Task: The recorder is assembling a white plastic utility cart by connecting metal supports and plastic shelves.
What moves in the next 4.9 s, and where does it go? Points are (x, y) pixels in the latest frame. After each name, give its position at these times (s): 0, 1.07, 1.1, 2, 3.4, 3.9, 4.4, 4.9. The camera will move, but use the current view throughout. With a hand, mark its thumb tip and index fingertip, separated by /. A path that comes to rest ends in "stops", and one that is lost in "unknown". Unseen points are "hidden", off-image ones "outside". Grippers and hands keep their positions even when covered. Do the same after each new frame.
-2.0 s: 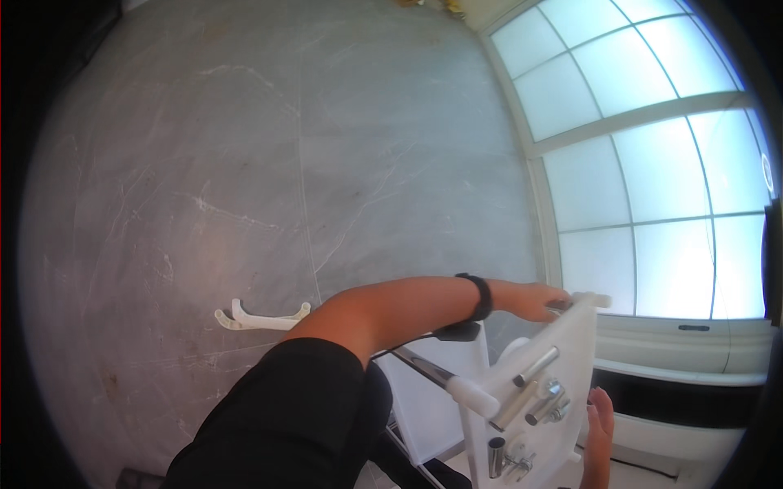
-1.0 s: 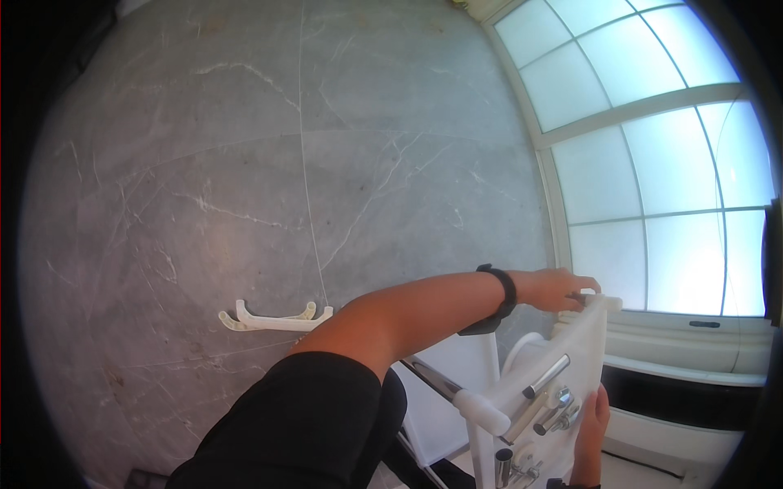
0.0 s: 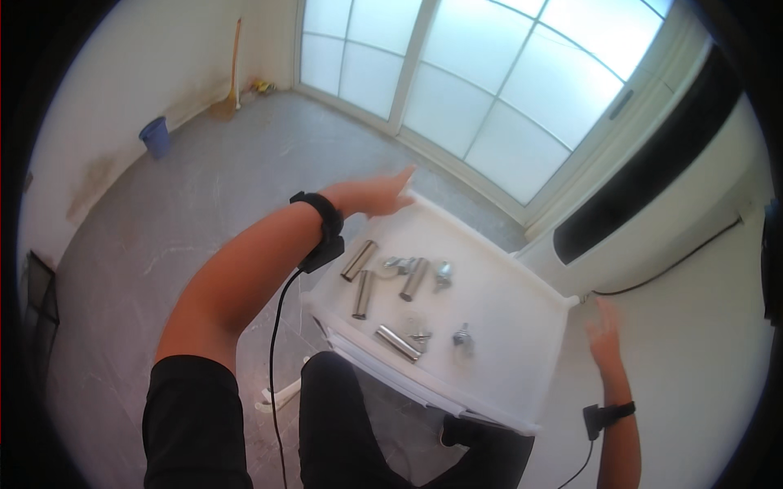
short chrome tube: (398, 342) (398, 342) (398, 342) (405, 337) (430, 415) (424, 408) stops
white caster wheel: (462, 341) (462, 341) (462, 341) (466, 341) (459, 423) (461, 417) stops
left hand: (414, 198)/(412, 171) (416, 262)/(405, 233) (412, 269)/(407, 242) (404, 345)/(412, 330) (441, 420)/(439, 411) (435, 413)/(433, 407) (434, 421)/(434, 410) (433, 420)/(433, 410)
right hand: (586, 325)/(596, 300) (554, 397)/(570, 373) (556, 401)/(570, 378) (458, 351)/(466, 327) (466, 413)/(456, 418) (455, 418)/(460, 402) (455, 412)/(454, 419) (455, 422)/(458, 413)

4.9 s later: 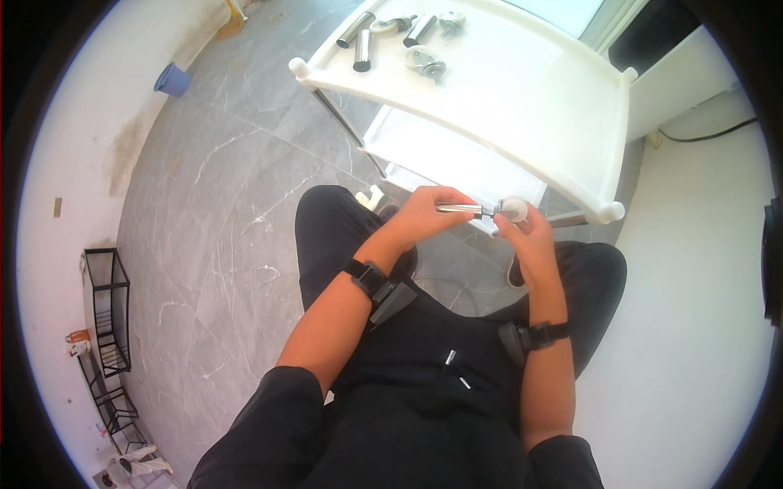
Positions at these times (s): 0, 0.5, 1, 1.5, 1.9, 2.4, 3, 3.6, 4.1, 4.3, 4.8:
short chrome tube: (459, 209) (461, 209) (462, 206) (463, 207) (464, 206) (461, 208) (463, 201) (468, 195) stops
left hand: (472, 216)/(473, 207) (472, 218)/(475, 203) (474, 212)/(473, 197) (469, 215)/(465, 200) (469, 215)/(466, 203) (466, 211)/(464, 199) (466, 202)/(465, 193) (464, 185)/(462, 190) (468, 196)/(463, 188) stops
right hand: (497, 216)/(501, 207) (502, 212)/(501, 204) (504, 210)/(501, 204) (505, 210)/(502, 205) (505, 209)/(502, 204) (502, 210)/(499, 205) (504, 204)/(500, 200) stops

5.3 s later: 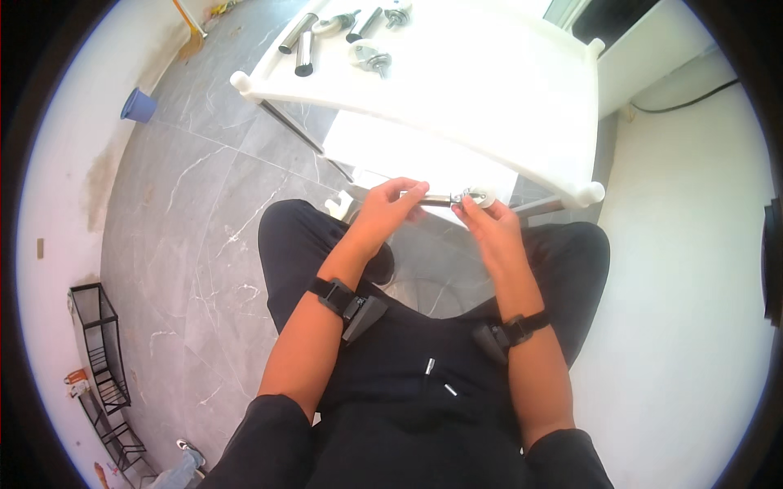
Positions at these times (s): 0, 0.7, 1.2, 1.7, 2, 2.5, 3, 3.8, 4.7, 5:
short chrome tube: (427, 198) (429, 207) (428, 198) (423, 201) (422, 196) (449, 199) (470, 204) (438, 193) (438, 202) (437, 200)
white caster wheel: (476, 197) (477, 209) (478, 198) (475, 199) (474, 195) (499, 203) (520, 205) (487, 192) stops
left hand: (423, 191)/(425, 193) (429, 215)/(426, 202) (429, 200)/(426, 194) (424, 202)/(420, 198) (423, 196)/(422, 194) (437, 194)/(438, 193) (401, 202)/(405, 207) (438, 196)/(434, 190) (439, 202)/(431, 197) (437, 203)/(433, 195)
right hand: (467, 198)/(463, 194) (467, 208)/(466, 203) (471, 197)/(467, 195) (467, 198)/(463, 196) (467, 196)/(462, 194) (478, 197)/(473, 197) (469, 215)/(466, 213) (476, 193)/(473, 191) (477, 201)/(475, 196) (478, 201)/(474, 196)

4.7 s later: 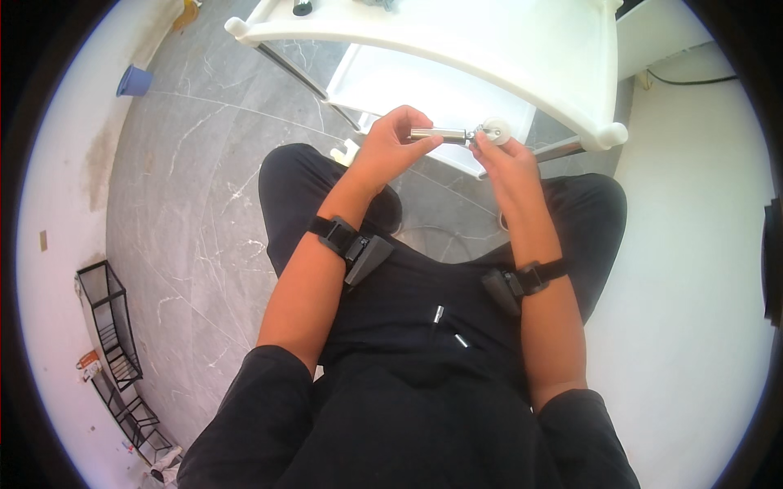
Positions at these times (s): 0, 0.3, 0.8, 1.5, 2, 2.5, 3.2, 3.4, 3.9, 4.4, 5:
short chrome tube: (438, 134) (437, 133) (438, 132) (434, 138) (435, 144) (432, 146) (433, 149) (432, 149) (432, 157) stops
white caster wheel: (492, 132) (491, 131) (492, 130) (489, 133) (485, 134) (482, 137) (479, 138) (479, 138) (474, 143) stops
left hand: (439, 134)/(431, 130) (437, 136)/(432, 128) (438, 137)/(436, 128) (439, 139)/(436, 132) (439, 147)/(439, 140) (442, 151)/(439, 142) (443, 153)/(445, 143) (441, 154)/(440, 143) (439, 159)/(434, 144) (441, 171)/(435, 159) (440, 161)/(436, 149)
right hand: (479, 134)/(476, 131) (479, 133)/(475, 130) (481, 131)/(477, 128) (477, 135)/(473, 132) (473, 138)/(471, 134) (469, 141)/(467, 136) (468, 141)/(465, 137) (464, 144)/(462, 140) (461, 147)/(458, 144) stops

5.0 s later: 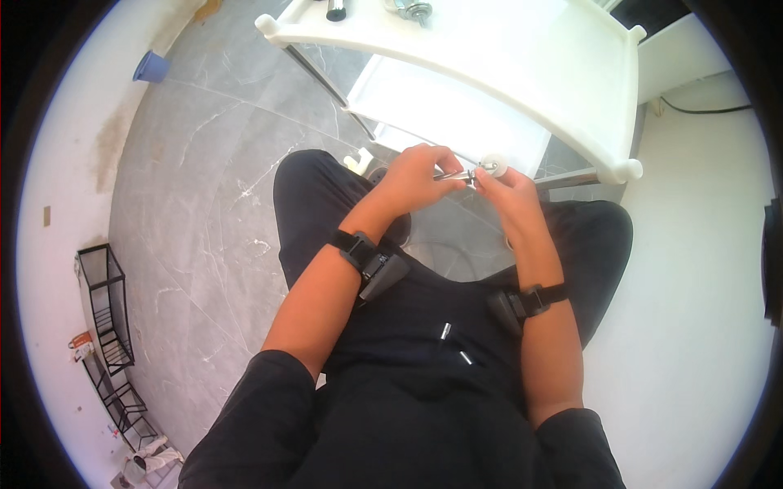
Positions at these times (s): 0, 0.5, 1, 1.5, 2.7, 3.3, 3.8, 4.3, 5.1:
short chrome tube: (449, 177) (451, 180) (451, 175) (454, 177) (478, 149) (477, 146) stops
white caster wheel: (491, 166) (490, 165) (491, 164) (494, 167) (504, 158) hidden hidden (506, 148) (506, 148)
short chrome tube: (336, 9) (336, 9) (336, 9) (336, 9) (336, 9) outside (343, 37) (404, 140) (428, 159)
white caster wheel: (410, 9) (410, 9) (410, 9) (410, 9) (410, 9) (410, 9) (419, 2) (477, 166) (487, 161)
left hand: (458, 179)/(455, 167) (455, 179)/(457, 164) (461, 182)/(461, 166) (461, 181)/(460, 169) (390, 69)/(404, 61) (345, 9)/outside (334, 51)/(336, 29) (407, 136)/(401, 118) (440, 155)/(434, 157)
right hand: (478, 168)/(476, 166) (477, 170)/(475, 169) (479, 169)/(476, 165) (481, 169)/(480, 167) (502, 146)/(499, 157) (380, 59)/(389, 61) (415, 24)/(428, 3) (460, 168)/(467, 149) (485, 155)/(486, 145)

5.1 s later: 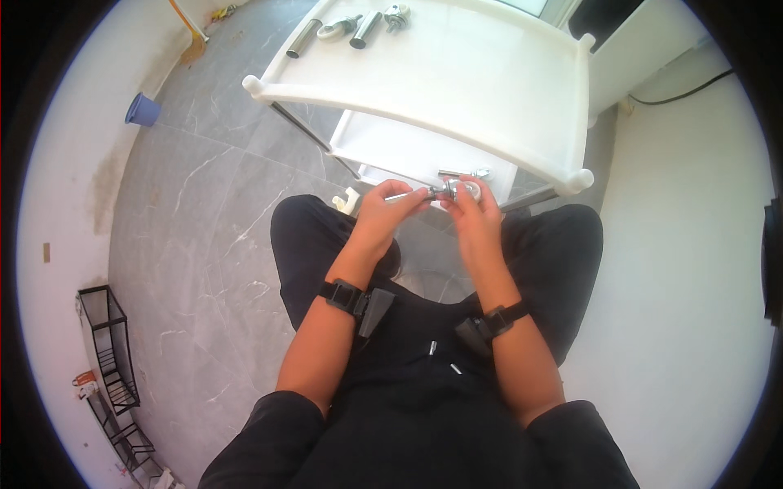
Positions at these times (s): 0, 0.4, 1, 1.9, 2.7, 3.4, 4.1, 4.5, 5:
short chrome tube: (409, 196) (411, 195) (419, 201) (426, 212) (427, 209) (429, 204) stops
white caster wheel: (462, 191) (464, 195) (453, 210) (463, 227) (465, 221) stops
left hand: (419, 191)/(415, 193) (416, 185)/(416, 192) (431, 194)/(424, 203) (444, 215)/(430, 210) (438, 204)/(433, 202) (435, 205)/(431, 198) (434, 211)/(431, 200) (432, 208)/(428, 198) (431, 205)/(429, 197)
right hand: (459, 186)/(460, 176) (459, 190)/(459, 174) (448, 194)/(444, 195) (454, 198)/(461, 214) (460, 191)/(466, 211) (462, 192)/(466, 208) unknown

